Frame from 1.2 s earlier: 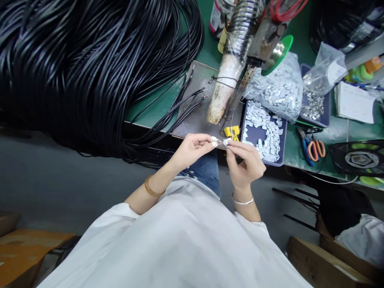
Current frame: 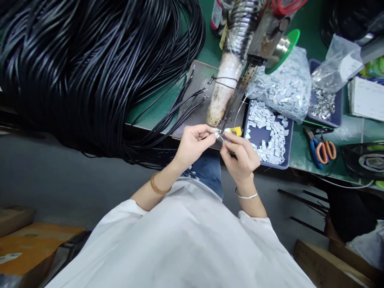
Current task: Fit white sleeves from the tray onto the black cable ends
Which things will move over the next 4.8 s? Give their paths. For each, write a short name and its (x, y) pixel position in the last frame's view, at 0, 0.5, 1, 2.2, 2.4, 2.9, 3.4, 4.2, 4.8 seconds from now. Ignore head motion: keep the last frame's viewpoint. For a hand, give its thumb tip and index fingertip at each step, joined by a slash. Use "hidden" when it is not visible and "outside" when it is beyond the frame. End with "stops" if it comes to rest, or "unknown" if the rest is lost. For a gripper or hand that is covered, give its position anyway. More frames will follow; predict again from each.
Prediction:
black cable: (209, 134) (209, 137) (208, 136) (207, 138) (207, 136) (208, 139) (207, 175) hidden hidden
black cable: hidden hidden hidden hidden hidden hidden hidden (166, 95) (180, 137)
small white sleeve: (224, 134) (224, 136) (224, 136) (224, 136) (225, 134) (224, 139) (220, 180) hidden hidden
left hand: (228, 136)/(219, 138) (222, 139)/(219, 142) (221, 139)/(218, 141) (222, 139)/(220, 143) (221, 138)/(221, 141) (220, 140)/(219, 146) (214, 167)/(217, 164) (166, 114)/(163, 119) (184, 143)/(186, 135)
right hand: (224, 144)/(221, 146) (226, 144)/(224, 143) (224, 144)/(224, 146) (225, 143)/(224, 145) (225, 141)/(223, 142) (224, 147)/(224, 150) (287, 168)/(309, 157) (257, 143)/(258, 146) (259, 142)/(259, 145)

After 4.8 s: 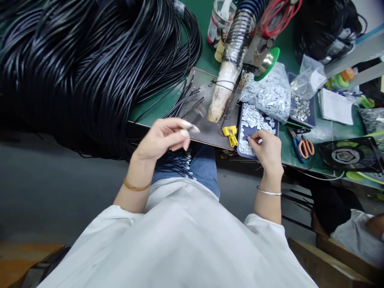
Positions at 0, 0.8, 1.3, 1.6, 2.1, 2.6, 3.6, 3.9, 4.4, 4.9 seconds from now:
black cable: (187, 130) (213, 143) (210, 144) (210, 146) (209, 142) (209, 134) stops
small white sleeve: hidden (220, 141) (221, 139) (220, 142) (223, 141) (222, 133) (223, 132) (223, 132) (225, 129) (224, 133)
left hand: (192, 134)/(191, 129) (226, 147)/(218, 152) (220, 143)/(220, 143) (222, 148)/(218, 153) (222, 144)/(217, 145) (226, 134)/(217, 138) (222, 136)/(220, 138) (219, 136)/(217, 137) (220, 132)/(219, 136) (219, 136)/(217, 137)
right hand: (252, 139)/(252, 142) (222, 143)/(221, 140) (222, 142)/(221, 141) (222, 145)/(221, 147) (226, 148)/(226, 146) (223, 143)/(222, 144) (224, 140)/(224, 141) (224, 139)/(223, 138) (224, 136)/(223, 135) (224, 139)/(225, 139)

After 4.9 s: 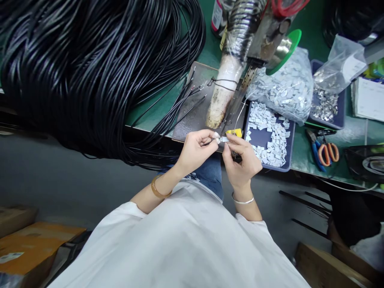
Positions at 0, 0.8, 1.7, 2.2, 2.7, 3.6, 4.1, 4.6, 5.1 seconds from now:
black cable: (209, 140) (208, 144) (210, 151) (208, 143) (207, 141) hidden hidden hidden hidden
black cable: hidden hidden hidden hidden hidden (188, 116) (201, 166) (212, 147) (212, 152)
small white sleeve: (224, 139) (225, 143) (225, 153) (224, 141) (223, 139) hidden hidden hidden hidden
small white sleeve: hidden hidden hidden hidden hidden hidden hidden (237, 154) (222, 150)
left hand: (219, 143)/(217, 144) (219, 146)/(219, 149) (220, 155)/(218, 160) (220, 143)/(216, 149) (218, 141)/(216, 146) (186, 121)/(187, 120) (205, 170)/(208, 170) (219, 151)/(215, 147) (227, 159)/(219, 159)
right hand: (224, 146)/(225, 147) (226, 146)/(227, 146) (263, 157)/(258, 157) (225, 149)/(226, 150) (224, 149)/(225, 153) (267, 133)/(272, 135) (260, 137)/(263, 139) (241, 154)/(245, 158) (224, 152)/(223, 152)

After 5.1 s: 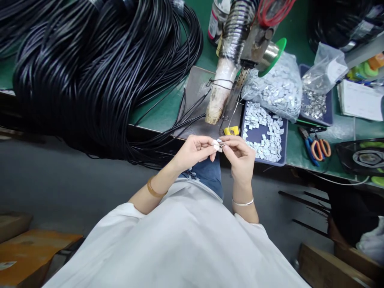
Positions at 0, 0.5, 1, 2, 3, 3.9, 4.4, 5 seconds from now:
black cable: (211, 146) (211, 146) (211, 151) (206, 138) (207, 133) (207, 134) (207, 135) (209, 145)
small white sleeve: (221, 144) (220, 146) (219, 152) (221, 136) (223, 131) (223, 132) (223, 132) (225, 147)
left hand: (225, 151)/(218, 153) (222, 149)/(217, 154) (220, 156)/(217, 159) (222, 138)/(218, 141) (218, 134)/(218, 134) (218, 136)/(218, 136) (218, 136)/(219, 136) (219, 149)/(221, 153)
right hand: (222, 146)/(222, 146) (222, 147)/(219, 147) (220, 149)/(218, 150) (224, 147)/(224, 147) (224, 143)/(225, 145) (223, 138)/(222, 139) (223, 137)/(222, 139) (259, 144)/(257, 142)

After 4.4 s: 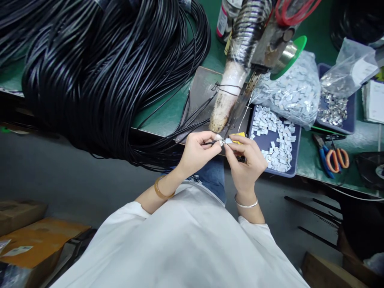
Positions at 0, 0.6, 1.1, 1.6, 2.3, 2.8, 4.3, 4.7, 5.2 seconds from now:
black cable: (210, 142) (213, 153) hidden hidden hidden hidden hidden hidden hidden
black cable: hidden hidden (188, 124) (205, 196) (214, 153) (215, 153) (211, 150) (209, 148) (210, 143)
small white sleeve: (228, 141) (229, 156) hidden hidden hidden hidden hidden hidden hidden
left hand: (222, 145)/(223, 144) (223, 158)/(224, 162) (184, 127)/(187, 128) (206, 205)/(205, 198) (223, 157)/(219, 155) (229, 157)/(223, 155) (225, 153)/(224, 155) (227, 152)/(222, 154) (224, 145)/(221, 147)
right hand: (228, 146)/(227, 148) (268, 158)/(265, 156) (254, 142)/(254, 144) (261, 138)/(258, 139) (273, 140)/(276, 144) (229, 152)/(228, 151) (231, 153)/(229, 153) (231, 157)/(229, 156) (226, 155)/(225, 155)

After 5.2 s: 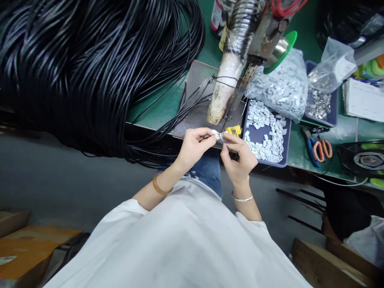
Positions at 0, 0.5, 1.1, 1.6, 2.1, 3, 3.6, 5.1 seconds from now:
black cable: (208, 136) (208, 133) (207, 136) (207, 136) (211, 150) hidden hidden hidden
black cable: hidden hidden hidden hidden hidden (149, 93) (216, 143) (211, 142)
small white sleeve: (223, 135) (226, 130) (223, 135) (224, 135) (225, 152) hidden hidden hidden
left hand: (221, 137)/(219, 140) (220, 133)/(218, 138) (218, 138)/(219, 140) (218, 137)/(221, 138) (210, 150)/(211, 148) (148, 111)/(150, 106) (226, 149)/(221, 148) (223, 144)/(216, 145)
right hand: (224, 147)/(223, 147) (226, 142)/(225, 144) (225, 142)/(226, 143) (223, 141)/(223, 143) (251, 146)/(252, 145) (259, 136)/(259, 138) (236, 144)/(234, 146) (234, 149)/(231, 146)

